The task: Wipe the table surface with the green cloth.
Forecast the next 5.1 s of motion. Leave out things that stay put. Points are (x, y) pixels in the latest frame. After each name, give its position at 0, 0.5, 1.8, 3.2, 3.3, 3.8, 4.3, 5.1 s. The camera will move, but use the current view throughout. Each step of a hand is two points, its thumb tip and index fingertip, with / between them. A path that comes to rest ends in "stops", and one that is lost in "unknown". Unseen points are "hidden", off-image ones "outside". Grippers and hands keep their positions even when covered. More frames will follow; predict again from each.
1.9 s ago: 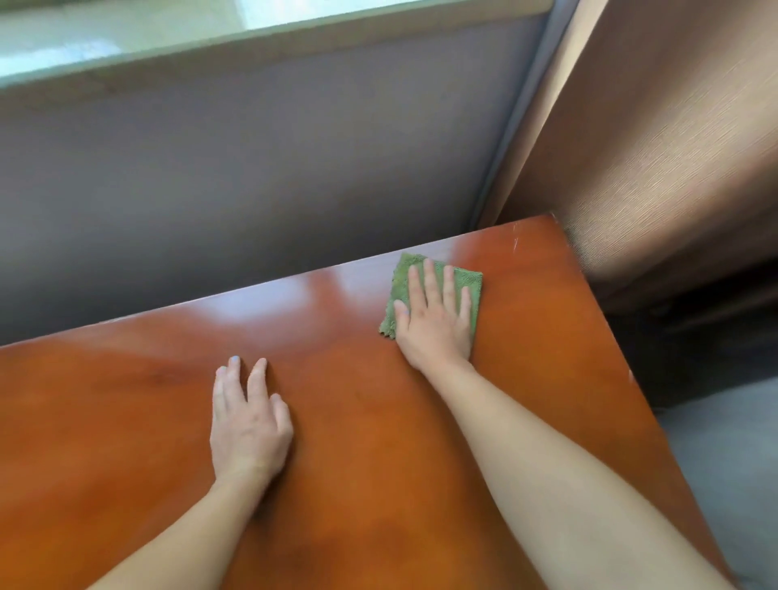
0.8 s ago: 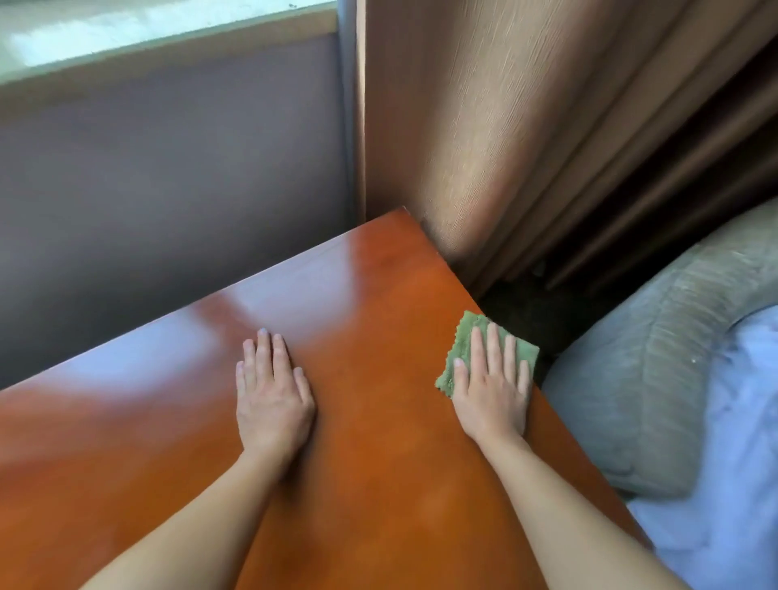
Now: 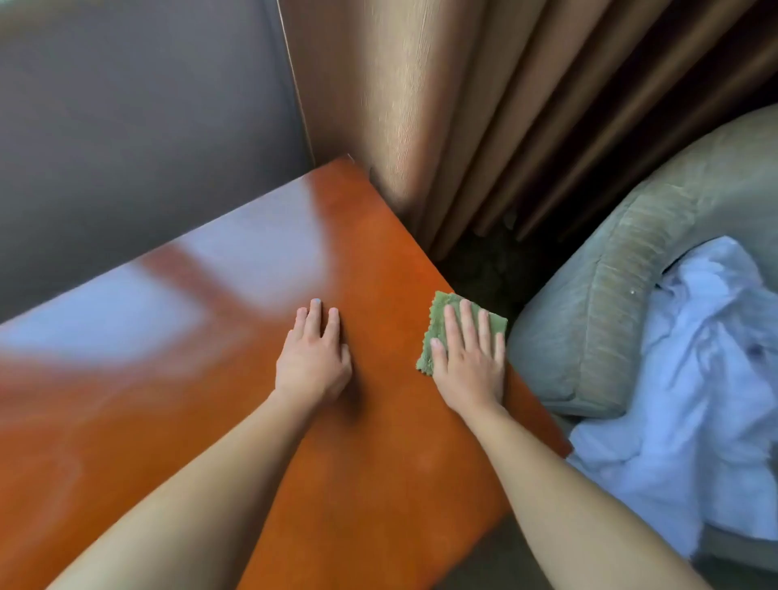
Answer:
green cloth: (461, 337) (462, 477) (379, 521) outside outside outside (91, 560) (132, 542)
left hand: (342, 338)/(329, 303) (394, 449)/(387, 417) outside outside outside outside outside outside
right hand: (439, 338)/(455, 307) (431, 486)/(452, 442) (353, 562)/(333, 509) outside outside outside outside/(28, 554) (110, 588)/(91, 560)

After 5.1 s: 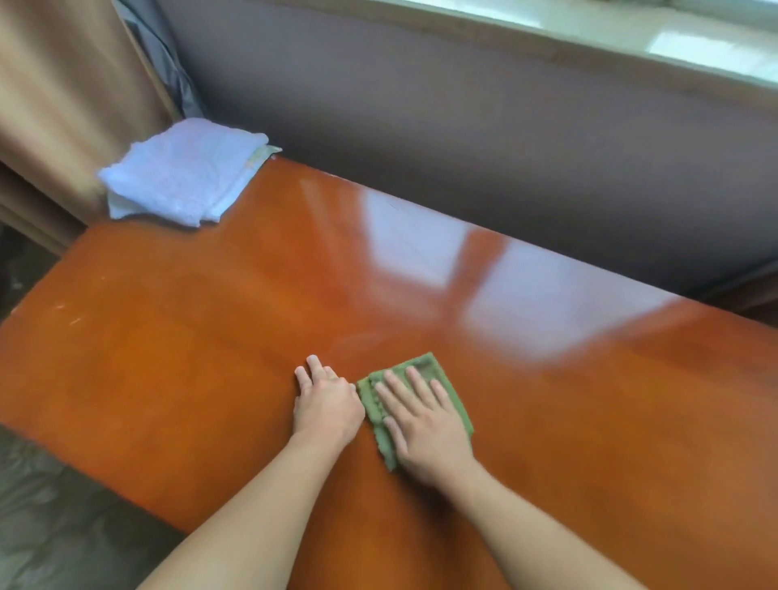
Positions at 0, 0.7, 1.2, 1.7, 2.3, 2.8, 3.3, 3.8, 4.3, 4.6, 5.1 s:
green cloth: (415, 409) (467, 377) (340, 391) (180, 312) (89, 319) (37, 309) outside (117, 436) (255, 469) (370, 525) (369, 543)
left hand: (345, 379)/(319, 366) (316, 393)/(319, 358) (256, 402)/(255, 376) (46, 389)/(48, 367) (8, 374)/(8, 345) outside/(6, 354) outside (23, 457)/(50, 418) (206, 475)/(227, 421) (317, 511)/(346, 467) (343, 503)/(345, 479)
right hand: (390, 419)/(385, 388) (435, 386)/(436, 353) (308, 409)/(313, 375) (150, 316)/(160, 283) (66, 336)/(72, 320) outside/(18, 308) outside (84, 497)/(83, 470) (210, 510)/(207, 467) (315, 561)/(318, 512) (401, 512)/(406, 496)

